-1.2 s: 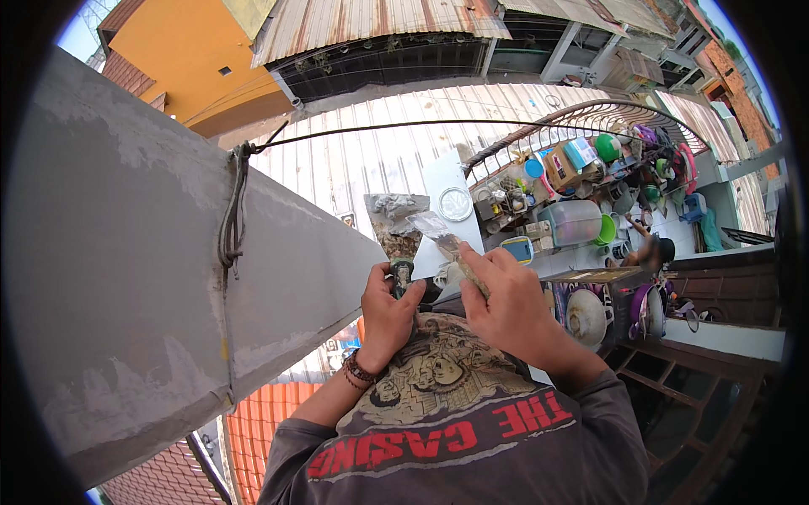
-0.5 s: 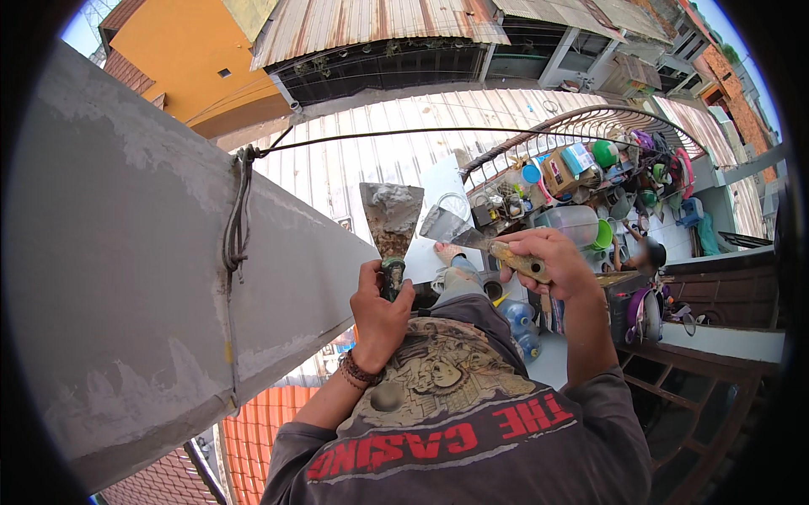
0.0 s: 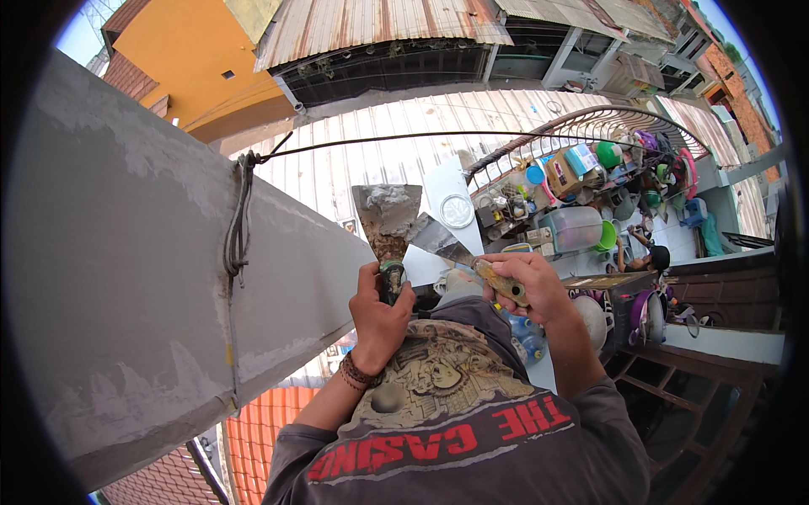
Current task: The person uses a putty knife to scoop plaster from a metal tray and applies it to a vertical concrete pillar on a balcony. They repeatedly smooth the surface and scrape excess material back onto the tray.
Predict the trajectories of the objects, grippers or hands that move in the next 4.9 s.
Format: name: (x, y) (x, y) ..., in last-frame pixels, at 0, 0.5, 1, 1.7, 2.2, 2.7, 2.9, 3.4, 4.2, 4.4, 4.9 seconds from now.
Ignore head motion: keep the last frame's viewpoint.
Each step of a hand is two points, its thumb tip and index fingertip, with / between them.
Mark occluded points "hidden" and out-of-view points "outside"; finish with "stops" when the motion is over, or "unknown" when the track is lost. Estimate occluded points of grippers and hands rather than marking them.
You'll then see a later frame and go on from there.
narrow putty knife with wooden handle: (469, 260) (459, 265) (435, 278) (445, 268) (445, 270) (430, 276) (429, 273) (446, 267) (460, 255) (470, 246) (473, 246)
right hand: (498, 264)/(476, 261) (492, 275)/(466, 268) (462, 290)/(438, 280) (469, 285)/(448, 274) (474, 286)/(451, 272) (459, 292)/(436, 279) (459, 289)/(437, 275) (471, 284)/(450, 270) (496, 261)/(470, 252) (503, 256)/(478, 247) (505, 257)/(480, 247)

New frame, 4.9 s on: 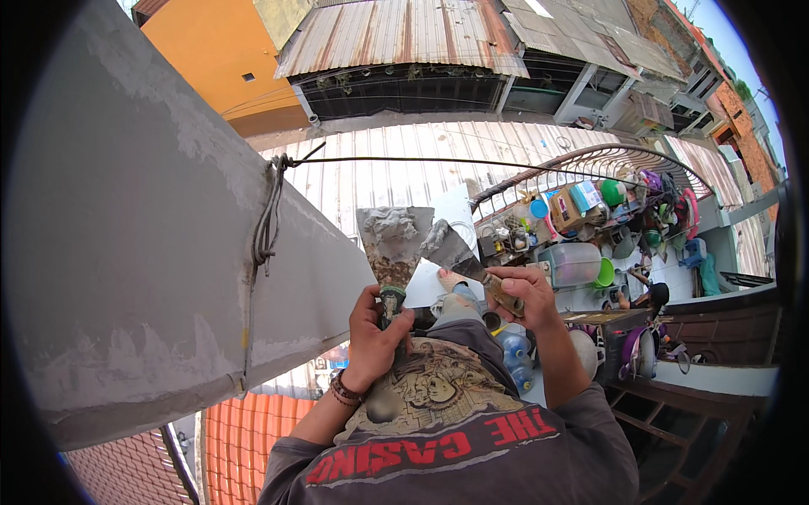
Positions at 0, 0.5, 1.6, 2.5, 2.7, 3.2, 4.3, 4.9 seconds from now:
wide rusty scraper with green-black handle: (394, 260) (403, 273) (411, 281) (383, 268) (393, 267) (410, 289) (420, 336) (304, 426)
narrow putty knife with wooden handle: (477, 270) (487, 268) (490, 278) (480, 267) (492, 277) (508, 271) (517, 225) (449, 246)
left hand: (410, 311)/(398, 294) (404, 324)/(407, 307) (379, 353)/(402, 329) (407, 316)/(385, 300) (411, 317)/(391, 297) (413, 348)/(399, 324) (405, 390)/(393, 360) (312, 466)/(298, 447)
right hand: (506, 283)/(482, 272) (507, 274)/(487, 264) (506, 292)/(482, 284) (495, 295)/(482, 276) (512, 289)/(486, 280) (520, 277)/(492, 296) (538, 237)/(521, 234) (467, 257)/(447, 255)

